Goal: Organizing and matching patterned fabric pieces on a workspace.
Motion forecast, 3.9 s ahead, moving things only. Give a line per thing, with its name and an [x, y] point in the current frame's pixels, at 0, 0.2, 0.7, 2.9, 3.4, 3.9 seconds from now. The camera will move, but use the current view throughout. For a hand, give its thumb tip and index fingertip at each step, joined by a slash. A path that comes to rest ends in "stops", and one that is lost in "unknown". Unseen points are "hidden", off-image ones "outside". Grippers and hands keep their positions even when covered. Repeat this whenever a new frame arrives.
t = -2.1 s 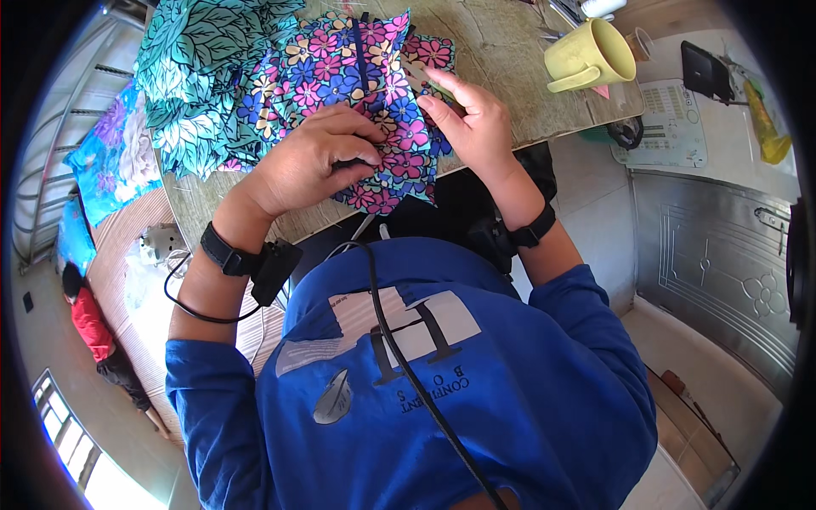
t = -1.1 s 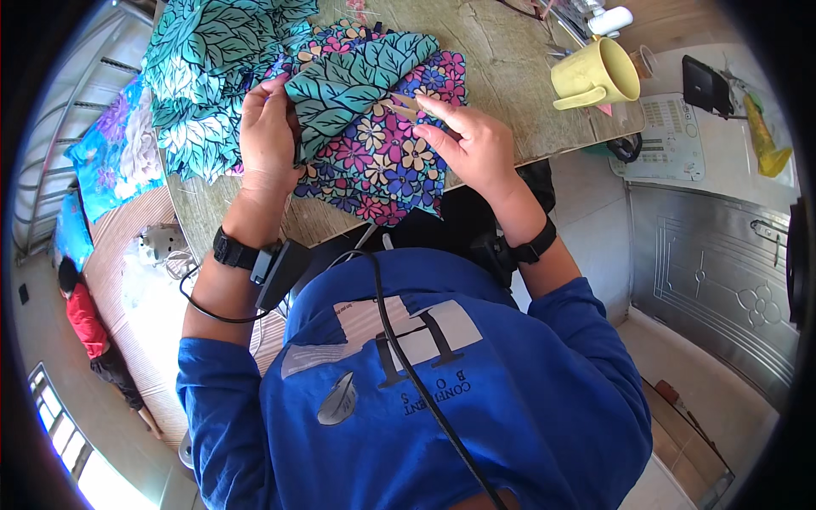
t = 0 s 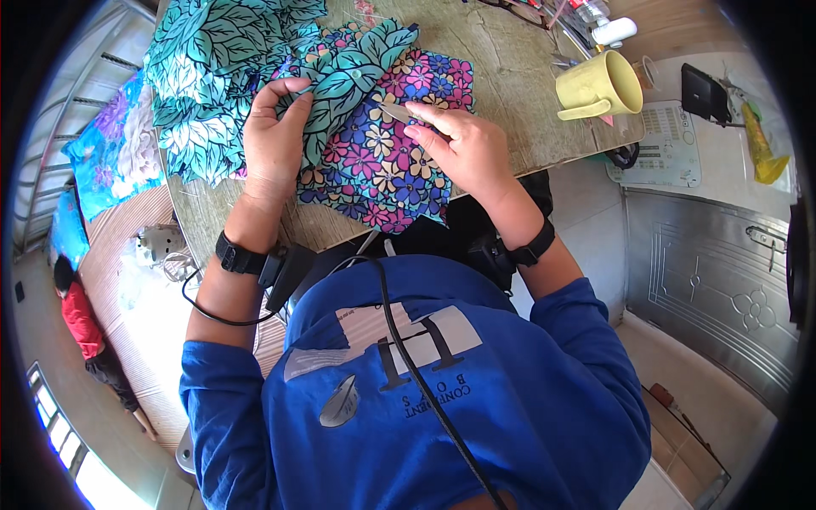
floral and teal leaf-print fabric piece: [347, 79] [348, 80] [347, 80] [349, 80] [354, 81] [376, 95]
floral and teal leaf-print fabric piece: [388, 153] [388, 153] [388, 153] [388, 153] [388, 153] [403, 162]
left hand: [306, 95]/[306, 86] [308, 95]/[309, 86] [307, 96]/[308, 87] [308, 97]/[309, 88] [323, 107]/[323, 97] [365, 194]/[372, 174]

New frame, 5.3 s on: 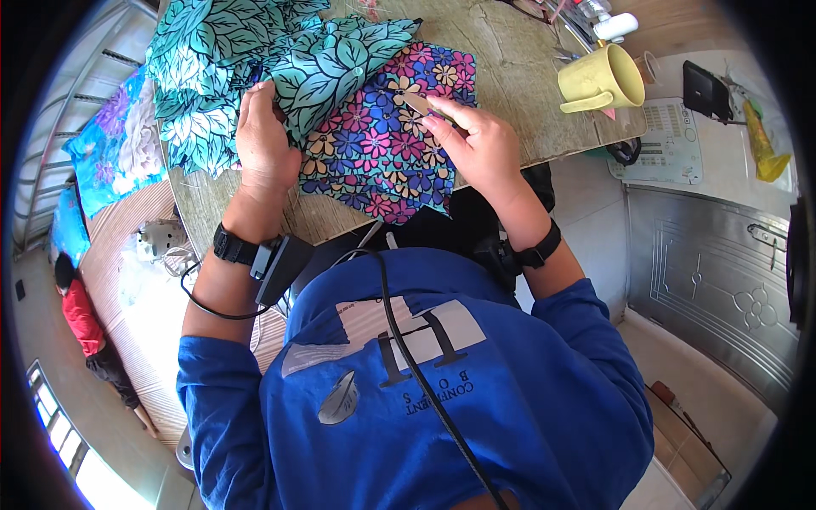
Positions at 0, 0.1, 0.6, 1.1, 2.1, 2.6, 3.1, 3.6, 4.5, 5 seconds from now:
left hand: [263, 86]/[277, 80] [264, 85]/[278, 79] [268, 82]/[279, 78] [271, 83]/[279, 80] [274, 83]/[279, 85] [275, 85]/[279, 86] [276, 83]/[280, 85] [292, 83]/[285, 79] [315, 89]/[296, 77] [341, 102]/[299, 63]

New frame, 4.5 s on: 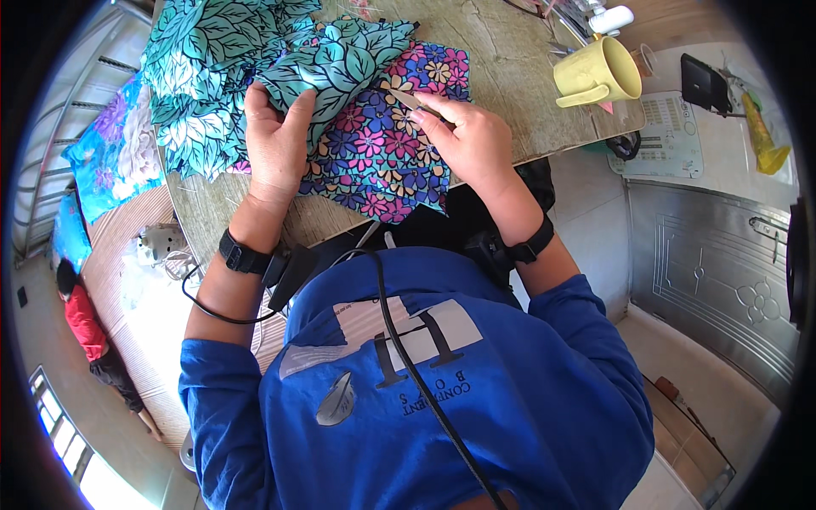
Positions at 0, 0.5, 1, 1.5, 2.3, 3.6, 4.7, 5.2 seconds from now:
small thread snips: [417, 105] [423, 98] [432, 95] [444, 95] [404, 110] [409, 105] [421, 109] [430, 104]
floral and teal leaf-print fabric piece: [337, 71] [342, 69] [376, 83] hidden hidden hidden hidden hidden
floral and teal leaf-print fabric piece: [383, 144] [383, 144] [398, 152] [339, 63] [338, 62] [342, 63] [377, 78] [387, 83]
left hand: [308, 91]/[288, 79] [334, 102]/[291, 65] [367, 157]/[367, 143] [280, 85]/[289, 80] [283, 79]/[290, 80] [293, 82]/[294, 87] [360, 173]/[364, 158] [367, 170]/[367, 159]
right hand: [412, 117]/[419, 97] [420, 112]/[425, 94] [427, 111]/[434, 88] [436, 109]/[440, 85] [400, 124]/[407, 105] [405, 118]/[410, 99] [415, 128]/[420, 100] [423, 120]/[428, 92]

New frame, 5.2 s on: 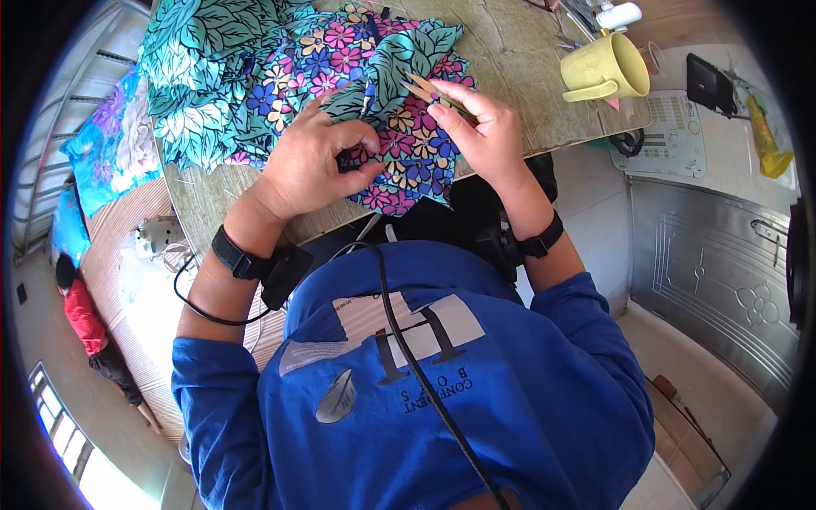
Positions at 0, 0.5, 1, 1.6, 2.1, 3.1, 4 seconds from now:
small thread snips: [433, 94] [435, 94] [433, 95] [433, 95] [430, 96] [405, 100] [406, 92]
floral and teal leaf-print fabric piece: [403, 147] [403, 147] [405, 147] [406, 150] [409, 148] [344, 57] [346, 58]
left hand: [368, 162]/[368, 150] [372, 159]/[373, 149] [369, 160]/[372, 150] [369, 155]/[373, 151] [387, 159]/[385, 144] [275, 68]/[287, 67] [276, 68]/[288, 68]
right hand: [426, 111]/[432, 83] [427, 111]/[433, 83] [426, 111]/[432, 83] [426, 111]/[431, 85] [423, 113]/[430, 86] [401, 117]/[407, 90] [400, 108]/[407, 88]

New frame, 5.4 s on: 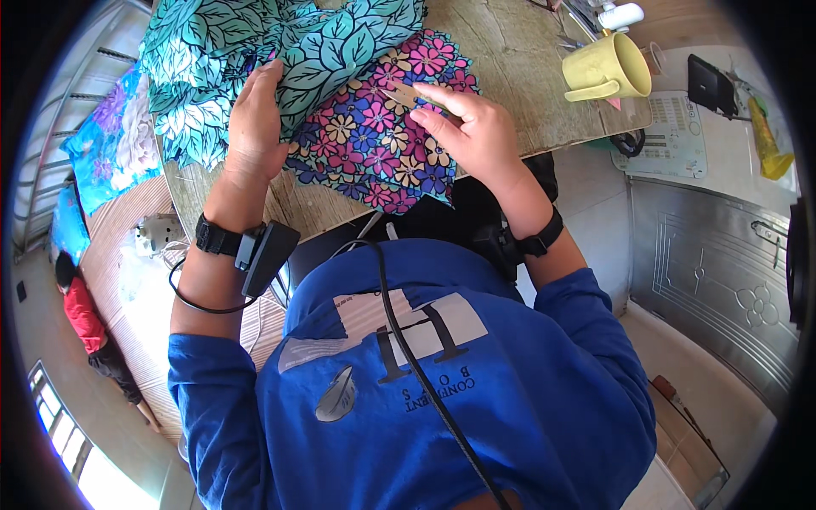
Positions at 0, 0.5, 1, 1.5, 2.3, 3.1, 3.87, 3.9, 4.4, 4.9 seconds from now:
small thread snips: [413, 99] [400, 86] [378, 83] [379, 83] [409, 75] [418, 79] [408, 83] [408, 83] [416, 109] [412, 109]
floral and teal leaf-print fabric piece: [334, 54] [297, 51] [302, 58] [303, 55] [311, 50] [368, 59] hidden hidden hidden hidden
floral and teal leaf-print fabric piece: [380, 134] [380, 134] [380, 134] [380, 134] [380, 134] [398, 138] [326, 44] stops
left hand: [268, 68]/[282, 58] [231, 74]/[257, 64] [236, 76]/[260, 65] [238, 74]/[263, 67] [280, 76]/[242, 49] [359, 160]/[362, 134] [256, 75]/[270, 68] stops
right hand: [409, 120]/[416, 92] [396, 104]/[403, 78] [375, 99]/[380, 71] [375, 95]/[381, 74] [402, 91]/[410, 66] [408, 93]/[419, 69] [408, 102]/[414, 72] [406, 104]/[412, 74] [416, 126]/[419, 99] [412, 124]/[414, 100]

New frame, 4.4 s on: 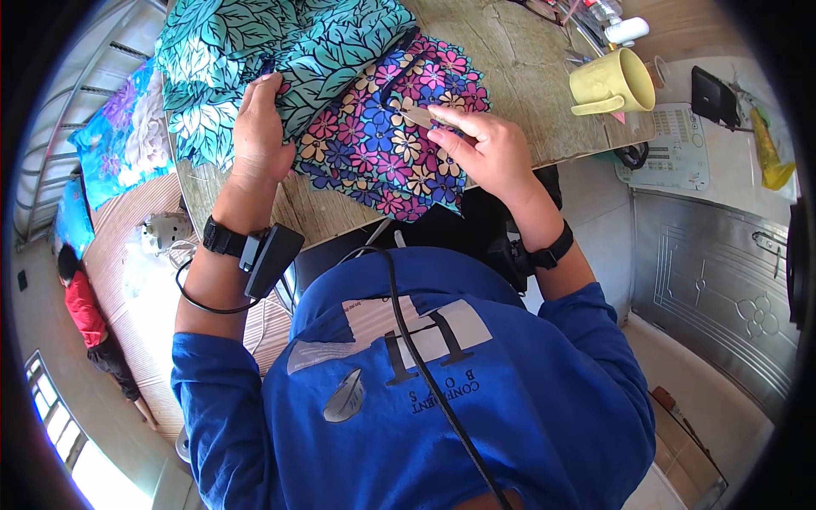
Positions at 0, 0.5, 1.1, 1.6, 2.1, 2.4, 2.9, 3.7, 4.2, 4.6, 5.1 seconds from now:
small thread snips: [428, 120] [425, 119] [424, 118] [424, 118] [424, 119] [424, 119] [431, 118] [454, 114] [454, 117] [477, 107] [428, 125]
floral and teal leaf-print fabric piece: [339, 55] [341, 55] [340, 55] [341, 55] [341, 56] [340, 56] [341, 55] [404, 86] [413, 82] hidden hidden
floral and teal leaf-print fabric piece: [388, 139] [388, 139] [388, 139] [388, 139] [388, 139] [388, 139] [388, 139] [419, 158] [422, 144] [357, 68] [337, 70]
left hand: [270, 80]/[285, 71] [272, 82]/[285, 72] [272, 80]/[286, 72] [287, 107]/[285, 77] [270, 80]/[286, 71] [270, 82]/[286, 73] [280, 82]/[283, 68] [386, 188]/[402, 154] [396, 178]/[397, 167] [285, 76]/[307, 73] [264, 80]/[287, 76]
right hand: [428, 136]/[431, 109] [425, 134]/[427, 111] [426, 133]/[426, 109] [425, 134]/[426, 109] [426, 135]/[425, 109] [423, 137]/[428, 113] [430, 140]/[434, 109] [448, 133]/[457, 105] [448, 134]/[455, 106] [471, 122]/[476, 96] [417, 148]/[433, 113]

